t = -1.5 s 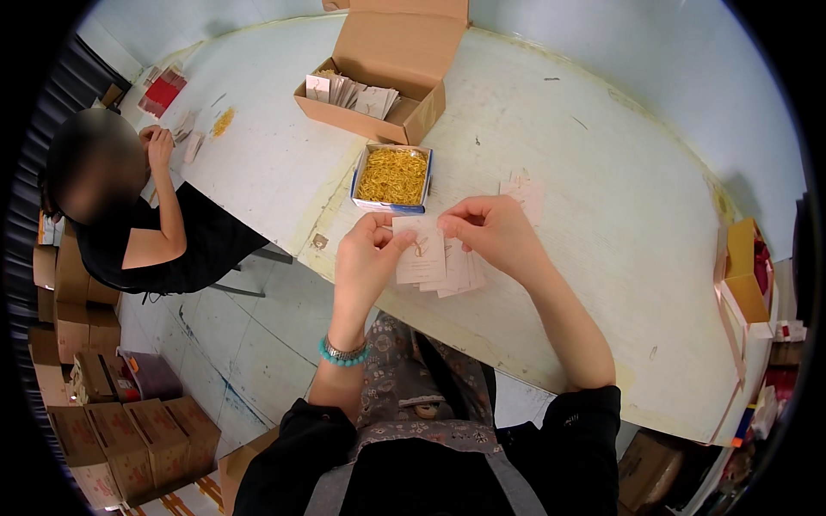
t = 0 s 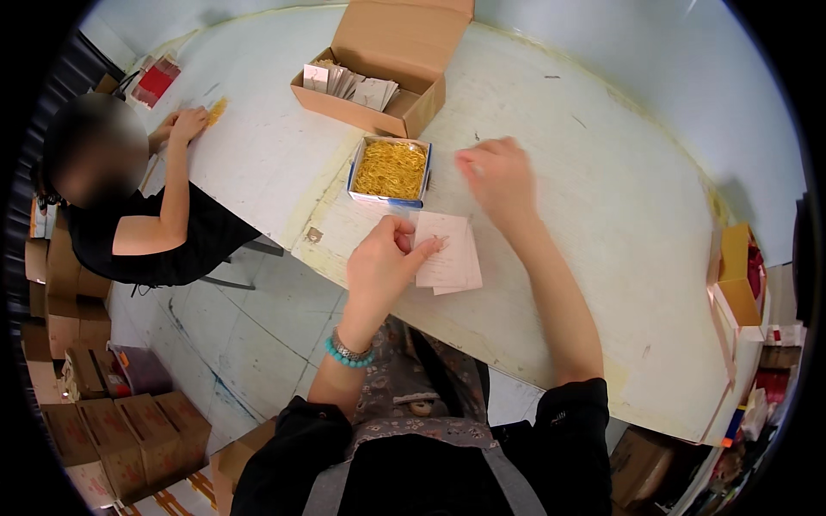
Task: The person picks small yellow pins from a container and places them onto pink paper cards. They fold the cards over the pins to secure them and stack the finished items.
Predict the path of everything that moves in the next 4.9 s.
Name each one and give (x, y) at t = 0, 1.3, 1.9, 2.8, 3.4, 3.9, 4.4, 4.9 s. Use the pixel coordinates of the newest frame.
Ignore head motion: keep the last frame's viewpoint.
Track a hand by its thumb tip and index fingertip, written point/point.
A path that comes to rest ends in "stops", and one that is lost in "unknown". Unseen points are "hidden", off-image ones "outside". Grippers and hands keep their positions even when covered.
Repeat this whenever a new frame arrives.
pink paper card: (441, 249) (439, 259) (439, 259) (439, 259) (433, 243) (433, 239) (440, 239) (506, 200)
small gold safety pin: hidden (423, 228) (424, 239) (426, 235) (453, 206) (446, 217) (454, 217) (509, 164)
left hand: (435, 244)/(408, 235) (412, 234)/(409, 218) (414, 244)/(412, 233) (417, 242)/(418, 231) (424, 233)/(410, 233) (416, 232)/(406, 229) (422, 240)/(417, 237) (424, 234)/(409, 220)
right hand: (459, 167)/(464, 161) (432, 233)/(429, 231) (432, 240)/(434, 240) (431, 236)/(436, 239) (460, 204)/(462, 205) (452, 218)/(457, 221) (462, 218)/(467, 220) (512, 167)/(509, 167)

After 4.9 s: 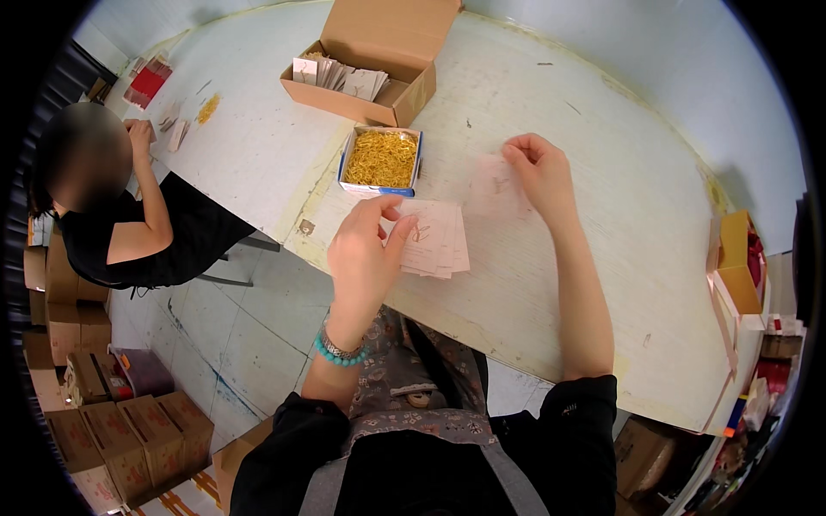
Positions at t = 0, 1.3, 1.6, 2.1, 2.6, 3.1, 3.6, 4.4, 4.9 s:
pink paper card: (421, 236) (421, 236) (421, 236) (421, 236) (421, 236) (411, 234) (418, 234) (449, 226) (486, 202)
small gold safety pin: hidden (407, 220) (405, 228) (413, 232) (422, 218) (442, 195) (431, 207) (445, 184) hidden
left hand: (415, 223)/(400, 209) (407, 223)/(405, 215) (407, 233)/(403, 222) (414, 238)/(407, 230) (418, 229)/(405, 221) (402, 224)/(394, 229) (410, 231)/(398, 228) (429, 243)/(421, 235) (420, 240)/(400, 222)
right hand: (505, 154)/(502, 155) (420, 220)/(417, 230) (414, 228)/(411, 238) (418, 233)/(416, 244) (433, 215)/(432, 209) (447, 195)/(449, 197) (437, 206)/(445, 213) (461, 173)/(462, 178) (453, 154)/(457, 146)

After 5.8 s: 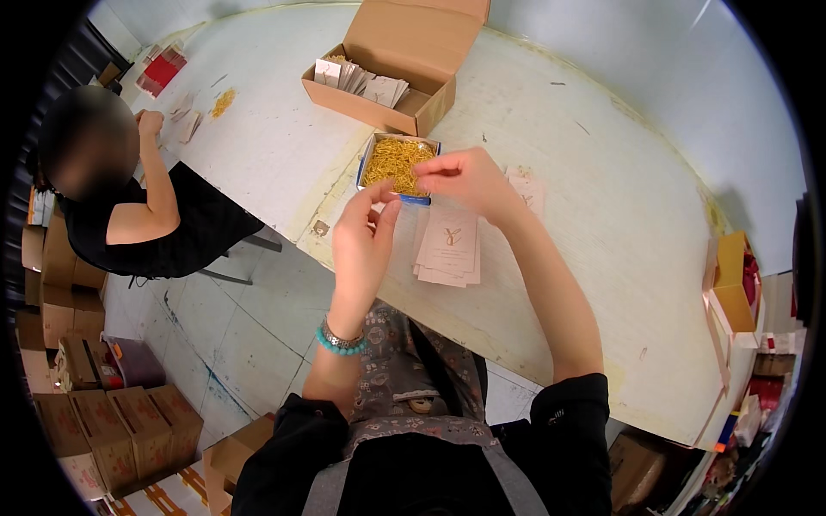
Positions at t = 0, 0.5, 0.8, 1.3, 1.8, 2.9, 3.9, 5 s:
pink paper card: (450, 241) (450, 241) (450, 241) (450, 241) (439, 236) (475, 226) (528, 195) (528, 195)
small gold safety pin: (414, 173) (424, 229) (435, 227) (439, 221) (466, 203) (480, 184) hidden hidden
left hand: (402, 207)/(397, 193) (424, 231)/(424, 226) (433, 234)/(433, 227) (433, 226)/(433, 227) (427, 230)/(415, 232) (449, 238)/(445, 227) (412, 243)/(409, 233) (426, 230)/(425, 214)
right hand: (423, 182)/(421, 173) (436, 234)/(450, 213) (440, 234)/(440, 213) (453, 226)/(445, 218) (469, 200)/(471, 207) (490, 176)/(490, 179) (411, 174)/(417, 181) (446, 219)/(442, 221)

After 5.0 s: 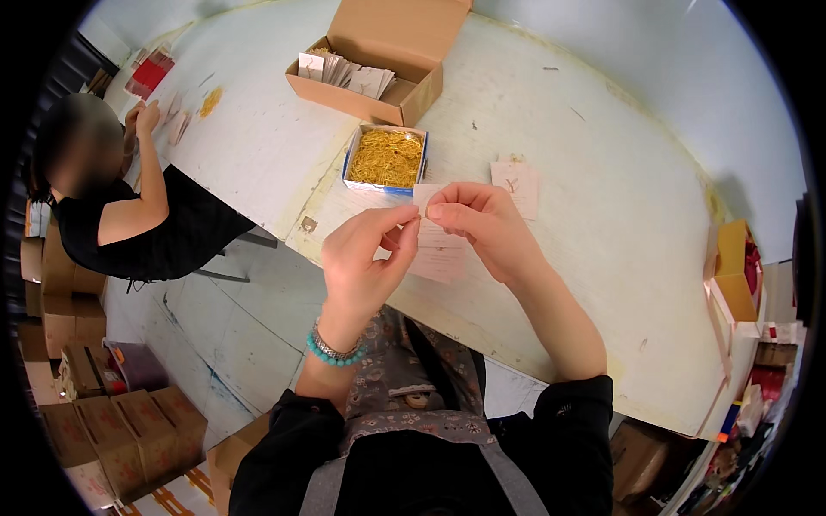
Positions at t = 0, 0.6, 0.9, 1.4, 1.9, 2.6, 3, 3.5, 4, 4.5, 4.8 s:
pink paper card: (436, 215) (436, 215) (436, 215) (436, 215) (432, 209) (423, 226) (427, 228) (428, 231) (425, 228) (418, 227) (429, 221)
small gold safety pin: (423, 215) (409, 234) (401, 233) (432, 209) (450, 184) (442, 193) stops
left hand: (412, 223)/(409, 207) (412, 240)/(407, 223) (401, 232)/(401, 231) (427, 220)/(420, 218) (411, 207)/(403, 209) (401, 213)/(387, 217) (422, 230)/(408, 210) (417, 227)/(404, 213) (415, 226)/(398, 207) (406, 223)/(399, 215) (415, 221)/(404, 217)
right hand: (432, 211)/(428, 213) (424, 228)/(409, 236) (417, 236)/(405, 241) (451, 205)/(445, 197) (456, 186)/(456, 183) (450, 195)/(450, 193) stops

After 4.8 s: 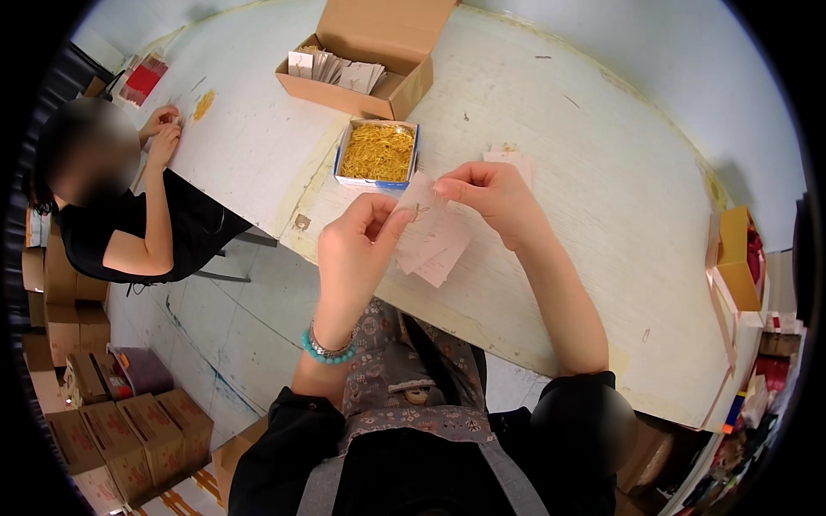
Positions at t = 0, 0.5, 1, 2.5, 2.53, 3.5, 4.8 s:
pink paper card: (418, 214) (434, 209) (440, 204) (505, 170) stops
pink paper card: (441, 255) (441, 255) (441, 255) (441, 255) (441, 255) (441, 255) (411, 229)
small gold safety pin: (432, 186) (443, 179) (450, 175) hidden hidden hidden hidden
small gold safety pin: hidden hidden hidden (394, 152) (393, 161) (415, 224) (442, 204)
left hand: (406, 215)/(395, 211) (418, 217)/(406, 210) (420, 215)/(420, 196) (383, 200)/(377, 182) (385, 198)/(379, 180) (408, 228)/(405, 221) (399, 212)/(390, 210)
right hand: (437, 187)/(439, 189) (444, 176)/(447, 182) (451, 162)/(452, 174) (399, 153)/(397, 152) (401, 162)/(399, 160) (422, 222)/(420, 225) (449, 201)/(451, 207)

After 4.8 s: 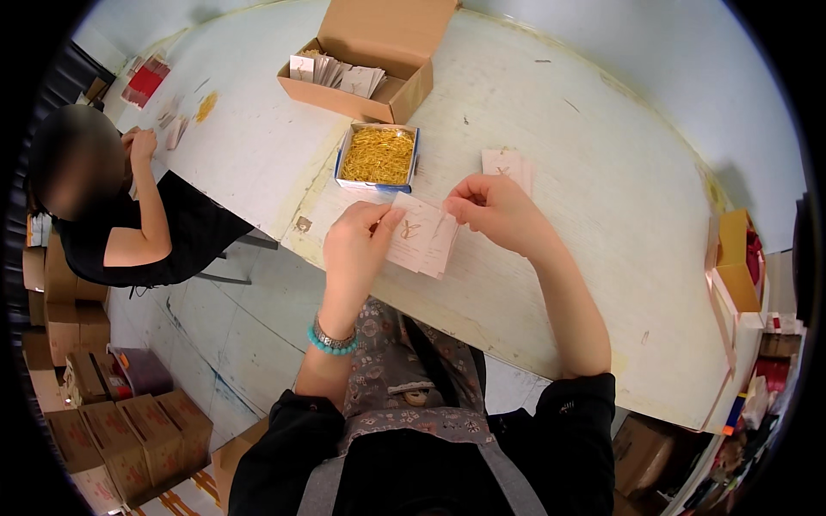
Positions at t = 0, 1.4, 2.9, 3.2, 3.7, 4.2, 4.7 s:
pink paper card: (412, 231) (507, 179) stops
small gold safety pin: hidden hidden (384, 141) (402, 192) (417, 226) (404, 234) (405, 220)
left hand: (400, 214)/(391, 213) (407, 238)/(401, 234) (381, 196)/(375, 191) (391, 204)/(386, 193) (402, 230)/(402, 223) (411, 241)/(407, 229) (398, 223)/(402, 215)
right hand: (449, 204)/(452, 209) (519, 142)/(521, 143) (389, 140)/(390, 143) (407, 187)/(407, 192) (426, 220)/(420, 221) (420, 223)/(406, 239) (419, 223)/(412, 226)

